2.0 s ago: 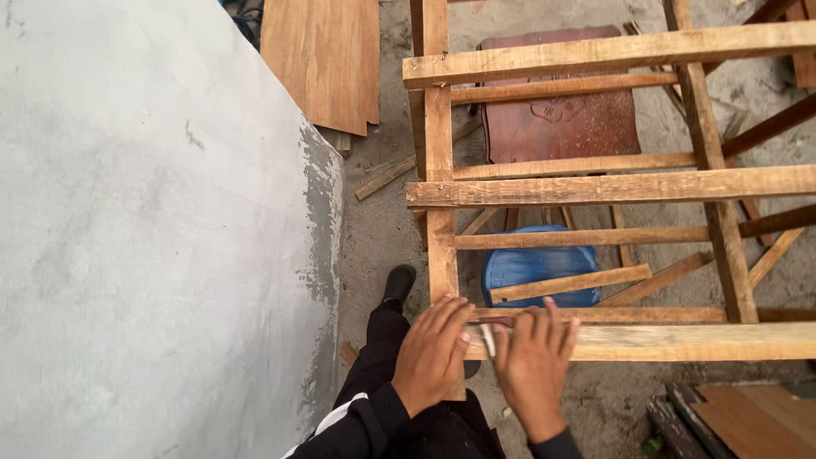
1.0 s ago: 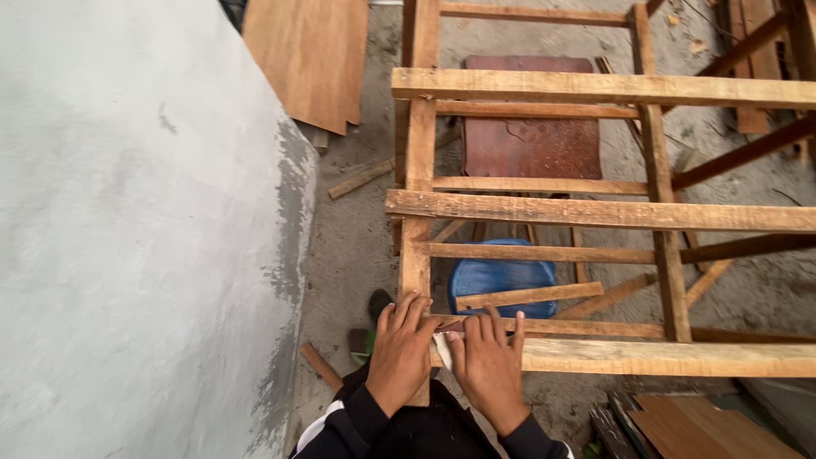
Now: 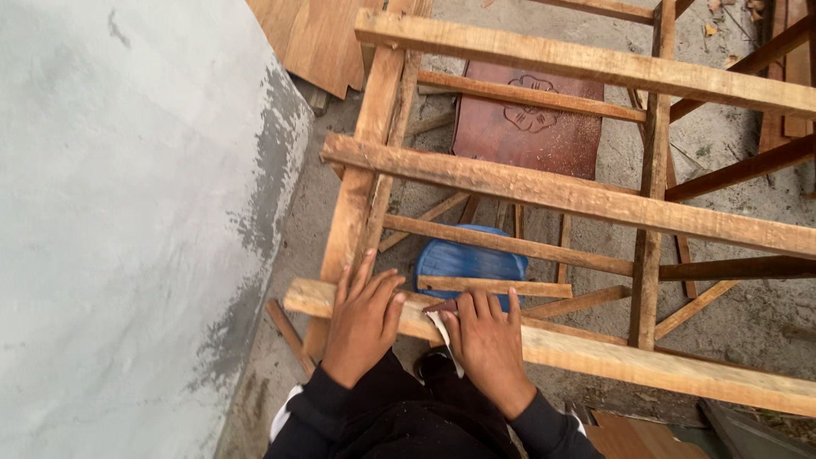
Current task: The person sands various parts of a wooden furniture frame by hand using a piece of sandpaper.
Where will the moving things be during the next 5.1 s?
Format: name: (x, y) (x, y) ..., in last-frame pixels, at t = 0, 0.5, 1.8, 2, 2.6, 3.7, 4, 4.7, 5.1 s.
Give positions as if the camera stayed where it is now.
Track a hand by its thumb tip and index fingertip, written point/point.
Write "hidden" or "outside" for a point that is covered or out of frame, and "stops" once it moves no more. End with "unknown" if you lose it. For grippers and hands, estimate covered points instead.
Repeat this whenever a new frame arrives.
maroon sandpaper with white backing: (441, 319) (434, 317) (533, 337) (603, 341) (630, 350) (667, 353) (770, 372) outside outside
left hand: (400, 294)/(399, 278) (418, 292)/(408, 304) (540, 322)/(530, 301) (567, 330)/(550, 307) (565, 315)/(546, 320) (610, 331)/(588, 315) (749, 371)/(719, 335) (789, 363)/(752, 352) outside
right hand: (448, 311)/(461, 305) (433, 322)/(449, 301) (545, 327)/(545, 314) (610, 335)/(604, 330) (648, 342)/(641, 333) (692, 347)/(679, 343) (800, 373)/(781, 359) outside outside

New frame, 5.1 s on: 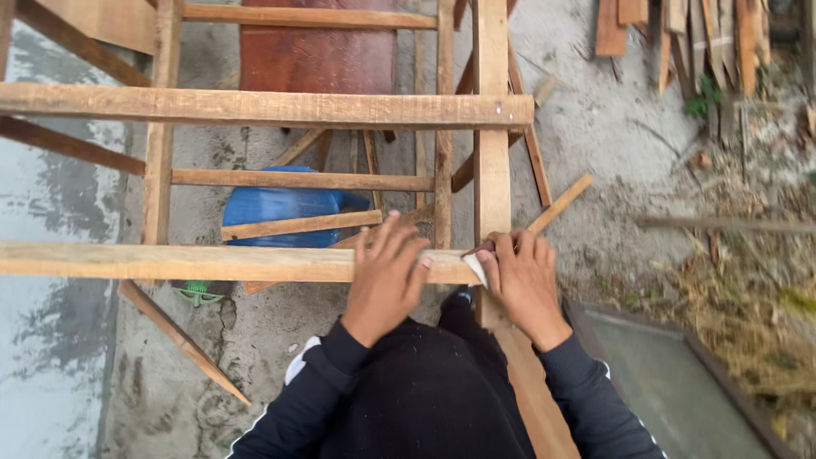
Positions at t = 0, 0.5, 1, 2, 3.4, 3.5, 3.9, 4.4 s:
maroon sandpaper with white backing: (478, 260) (493, 248) (490, 220) (485, 169) (464, 118) (479, 92) (477, 88) (482, 71)
left hand: (426, 260)/(424, 242) (466, 245)/(453, 236) (468, 243)/(459, 244) (523, 214)/(487, 207) (509, 167)/(466, 170) (508, 143)/(461, 149) (504, 97)/(452, 107) (492, 64)/(449, 77)
right hand: (482, 254)/(492, 238) (489, 250)/(491, 234) (487, 215)/(487, 201) (489, 170)/(492, 164) (456, 110)/(458, 100) (470, 93)/(473, 83) (472, 83)/(472, 78) (477, 71)/(469, 63)

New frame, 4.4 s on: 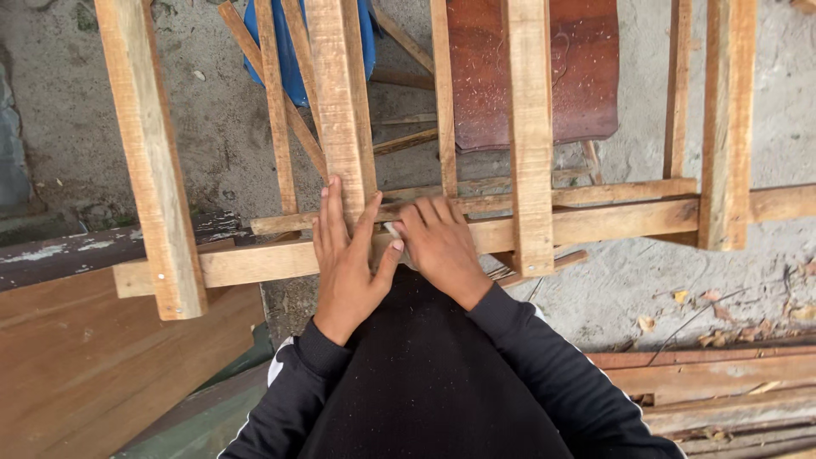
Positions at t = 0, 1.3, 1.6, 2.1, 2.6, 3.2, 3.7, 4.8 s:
maroon sandpaper with white backing: (396, 233) (345, 222) (345, 228) (333, 215) (345, 198) (334, 156) (376, 143) (376, 183)
left hand: (399, 243)/(378, 194) (348, 264)/(329, 221) (343, 259)/(332, 243) (286, 219)/(289, 212) (273, 211)/(274, 212) (275, 210)/(275, 213) (302, 201)/(280, 170) (306, 206)/(307, 207)
right hand: (394, 227)/(406, 217) (345, 239)/(347, 189) (355, 275)/(359, 240) (342, 248)/(322, 221) (349, 208)/(342, 191) (333, 160)/(361, 171) (379, 117)/(376, 121) (370, 121)/(340, 144)

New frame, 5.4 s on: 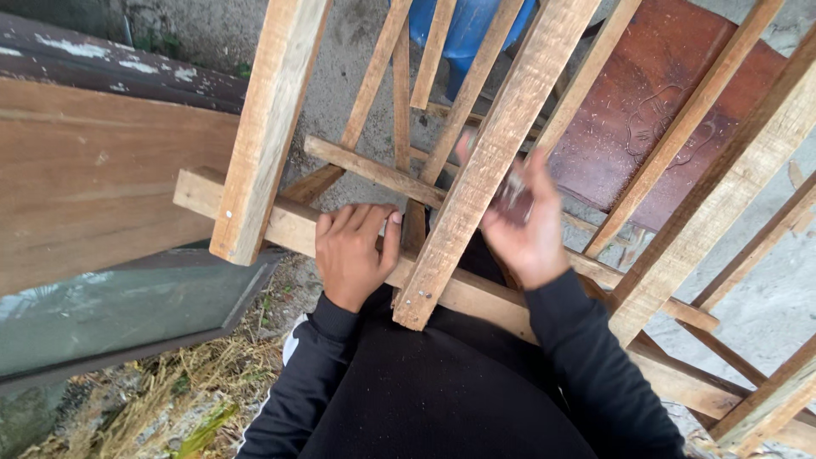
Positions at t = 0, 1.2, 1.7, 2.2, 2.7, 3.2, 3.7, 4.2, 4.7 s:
maroon sandpaper with white backing: (510, 186) (465, 206) (454, 186) (468, 212) (525, 205) (439, 234) (528, 331) (543, 342) (607, 329)
left hand: (394, 213)/(392, 213) (394, 215)/(393, 213) (394, 217)/(390, 218) (394, 215)/(391, 216) (399, 226)/(400, 220) (404, 231)/(407, 216) (468, 295)/(484, 275) (464, 291)/(485, 277) (558, 326)/(560, 295)
right hand: (552, 140)/(485, 130) (507, 186)/(457, 176) (476, 191)/(447, 175) (504, 176)/(450, 175) (519, 211)/(525, 169) (421, 275)/(439, 230) (508, 321)/(543, 293) (551, 354)/(562, 322) (595, 343)/(625, 305)

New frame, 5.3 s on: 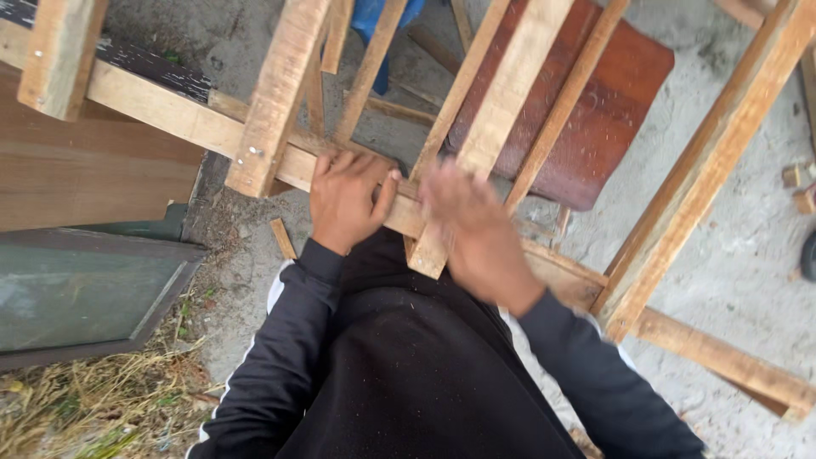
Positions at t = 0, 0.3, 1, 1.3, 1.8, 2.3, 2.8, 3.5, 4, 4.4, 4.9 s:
maroon sandpaper with white backing: (452, 168) (461, 158) (440, 211) (426, 217) (422, 224) (474, 197) (482, 186) (466, 188) (459, 174) (470, 149) (484, 118)
left hand: (395, 170)/(390, 170) (394, 172)/(388, 170) (391, 167)/(388, 166) (406, 182)/(408, 173) (408, 185)/(413, 182) (443, 209)/(442, 193) (400, 176)/(405, 172) (398, 166)/(402, 167) (400, 169)/(404, 168) (408, 177)/(415, 176) (404, 161)/(409, 161)
right hand: (430, 231)/(423, 186) (453, 172)/(447, 148) (443, 225)/(421, 193) (443, 220)/(420, 183) (449, 229)/(416, 202) (479, 185)/(476, 174) (467, 217)/(468, 168) (486, 183)/(485, 173) (462, 192)/(463, 160) (450, 173)/(441, 129) (481, 95)/(480, 46)

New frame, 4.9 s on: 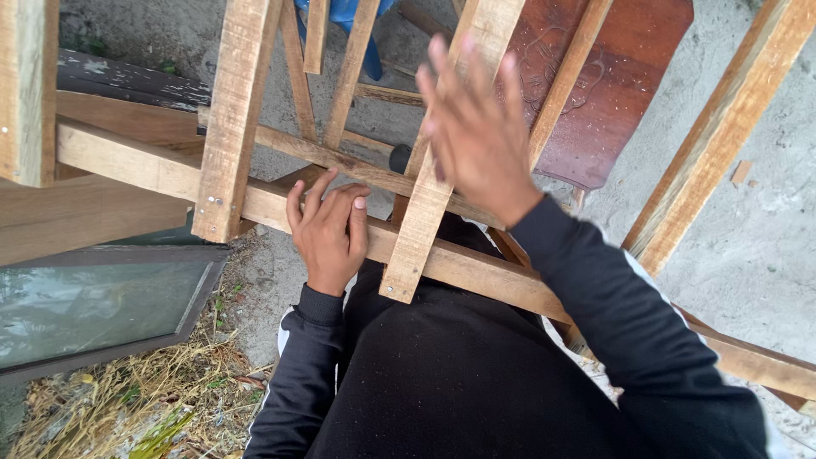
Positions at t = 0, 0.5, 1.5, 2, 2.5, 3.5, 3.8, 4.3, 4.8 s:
maroon sandpaper with white backing: (436, 141) (449, 105) (465, 66) (474, 79) (466, 111) (485, 69) (450, 171) hidden hidden
left hand: (357, 195)/(365, 191) (362, 190)/(369, 189) (361, 191)/(369, 191) (369, 193)/(377, 188) (365, 190)/(374, 191) (364, 182)/(370, 191) (365, 185)/(371, 193) (324, 195)/(331, 191) (318, 184)/(319, 185)
right hand: (425, 123)/(418, 70) (453, 99)/(467, 45) (464, 57)/outside (477, 67)/(521, 19) (487, 72)/(507, 39) (460, 96)/(466, 77) (441, 149)/(452, 122) (432, 180)/(490, 142) (391, 192)/(392, 143)

